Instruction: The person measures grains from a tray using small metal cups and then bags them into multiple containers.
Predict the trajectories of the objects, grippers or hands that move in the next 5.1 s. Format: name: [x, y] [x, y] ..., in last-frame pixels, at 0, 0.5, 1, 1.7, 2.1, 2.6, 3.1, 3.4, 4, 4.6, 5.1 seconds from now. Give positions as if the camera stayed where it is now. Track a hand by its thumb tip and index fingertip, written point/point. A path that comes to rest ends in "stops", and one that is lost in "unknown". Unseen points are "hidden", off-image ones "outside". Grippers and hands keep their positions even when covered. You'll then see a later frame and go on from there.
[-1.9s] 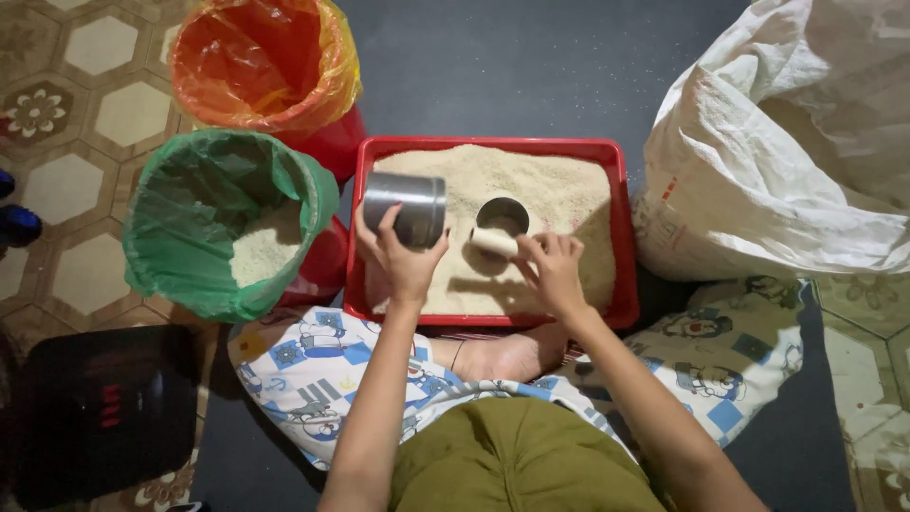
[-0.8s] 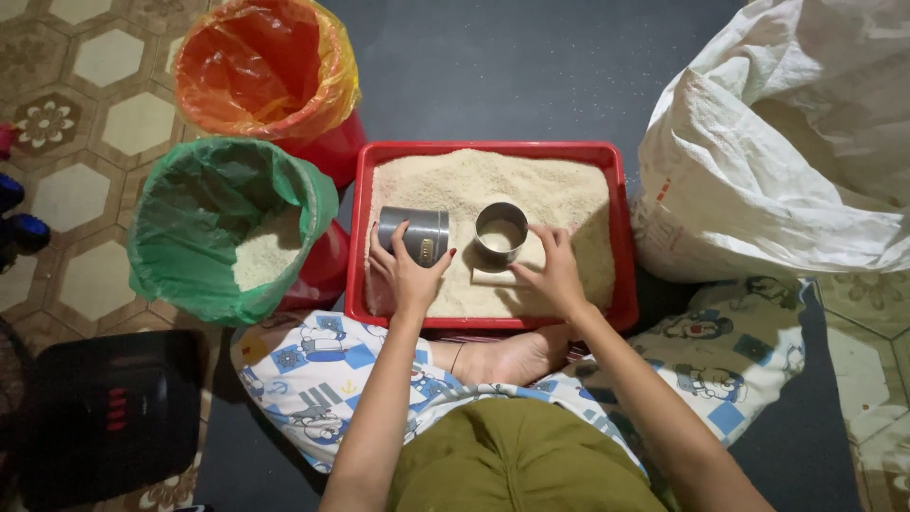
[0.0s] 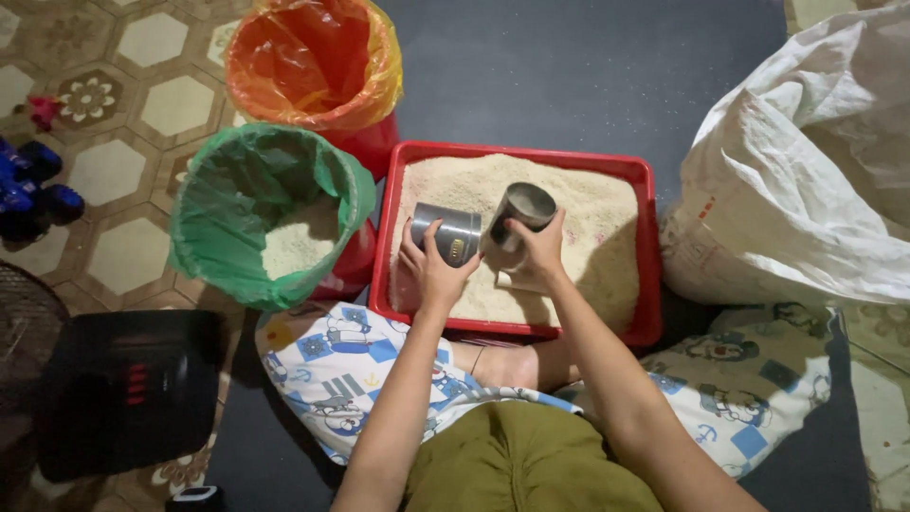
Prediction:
gray metal can with gold label: [446, 233] [443, 238] [454, 217] [454, 253] [439, 238] stops
shiny metal cup: [522, 216] [381, 155] [351, 163] [410, 180] [621, 254] [585, 277] [561, 267] [558, 271] outside [871, 193] [838, 179]
white leveling stick: [523, 282] [523, 282] [523, 282] [523, 282] [523, 282] [546, 223] [557, 230] stops
left hand: [480, 260]/[440, 221] [475, 255]/[434, 223] [481, 256]/[426, 223] [481, 254]/[441, 230] [540, 316]/[555, 288] [540, 241]/[546, 207] [555, 271]/[542, 255] [536, 275]/[540, 250] [685, 227]/[663, 170] [741, 266]/[739, 248] [786, 252]/[720, 161]
right hand: [498, 218]/[539, 199] [391, 206]/[385, 119] [306, 184]/[295, 171] [414, 227]/[412, 144] [601, 259]/[629, 266] [580, 298]/[605, 290] [571, 279]/[597, 257] [576, 280]/[594, 261] outside [844, 224]/outside [794, 197]/[870, 152]

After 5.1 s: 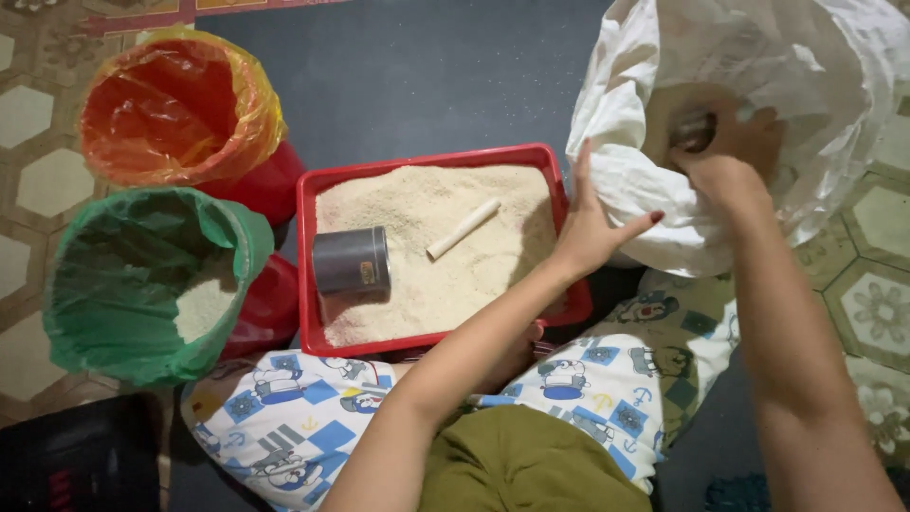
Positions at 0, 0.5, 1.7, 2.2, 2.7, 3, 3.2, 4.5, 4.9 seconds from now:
shiny metal cup: [700, 132] [692, 128] [490, 215] [497, 204] [751, 94] [721, 88] [674, 115] [656, 107] [488, 215]
white leveling stick: [464, 229] [464, 229] [464, 229] [467, 227] [471, 225] [470, 234] [459, 236] [418, 224] [418, 224]
left hand: [656, 218]/[582, 142] [662, 231]/[645, 149] [440, 300]/[423, 273] [450, 282]/[446, 258] [461, 239]/[451, 231] [449, 242]/[446, 236] [443, 251]/[438, 238] [477, 287]/[469, 250] [465, 280]/[463, 241]
right hand: [667, 157]/[720, 102] [732, 113]/[728, 120] [477, 247]/[496, 191] [496, 247]/[478, 212] [695, 142]/[747, 87] [712, 100]/[725, 73] [665, 136]/[684, 85] [738, 106]/[642, 82] [516, 208]/[522, 190]

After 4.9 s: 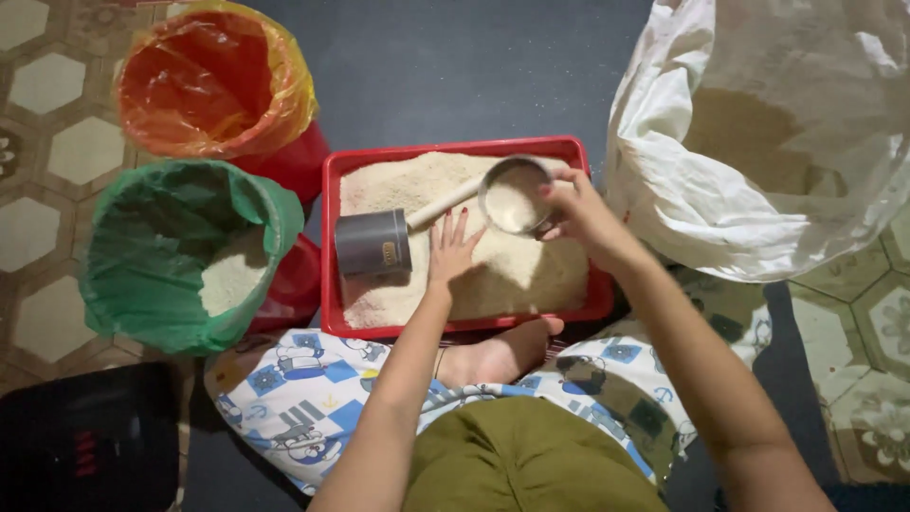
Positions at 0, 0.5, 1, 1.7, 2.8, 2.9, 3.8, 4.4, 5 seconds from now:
shiny metal cup: [518, 196] [525, 189] [585, 148] [753, 85] [722, 133] [720, 132] [548, 213] [516, 194] [788, 89]
left hand: [483, 265]/[484, 226] [469, 266]/[457, 232] [464, 258]/[444, 232] [465, 262]/[444, 235] [466, 260]/[445, 234] [465, 260]/[444, 234] [465, 256]/[444, 233] [458, 254]/[435, 233] [476, 265]/[453, 233]
right hand: [548, 190]/[553, 173] [517, 229]/[527, 176] [573, 190]/[584, 150] [731, 117]/[765, 74] [736, 124]/[740, 125] [754, 116]/[745, 123] [579, 191]/[584, 180] [513, 235]/[507, 193] [741, 148]/[800, 79]

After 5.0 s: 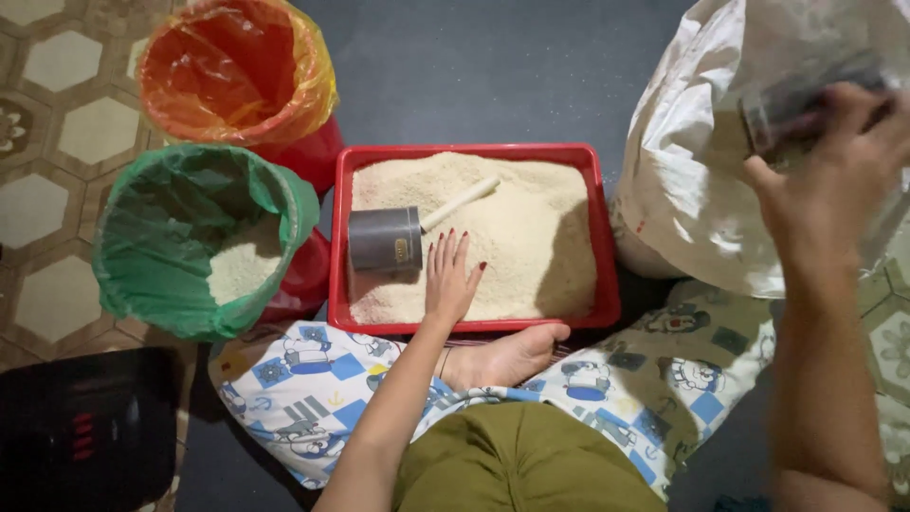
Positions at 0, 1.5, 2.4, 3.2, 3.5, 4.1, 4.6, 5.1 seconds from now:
shiny metal cup: [810, 107] [733, 153] [695, 113] [505, 199] [520, 181] [530, 238] [538, 232] [538, 231]
left hand: [484, 265]/[463, 233] [480, 260]/[461, 229] [474, 260]/[451, 230] [467, 251]/[443, 227] [472, 261]/[451, 224] [488, 261]/[477, 221] [492, 262]/[473, 226] [492, 264]/[471, 229]
right hand: [758, 162]/[824, 97] [734, 151]/[734, 158] [770, 114]/[688, 90] [506, 238]/[505, 188] [517, 225]/[508, 186] [546, 239]/[542, 272] [527, 267]/[540, 238] [523, 261]/[548, 234]

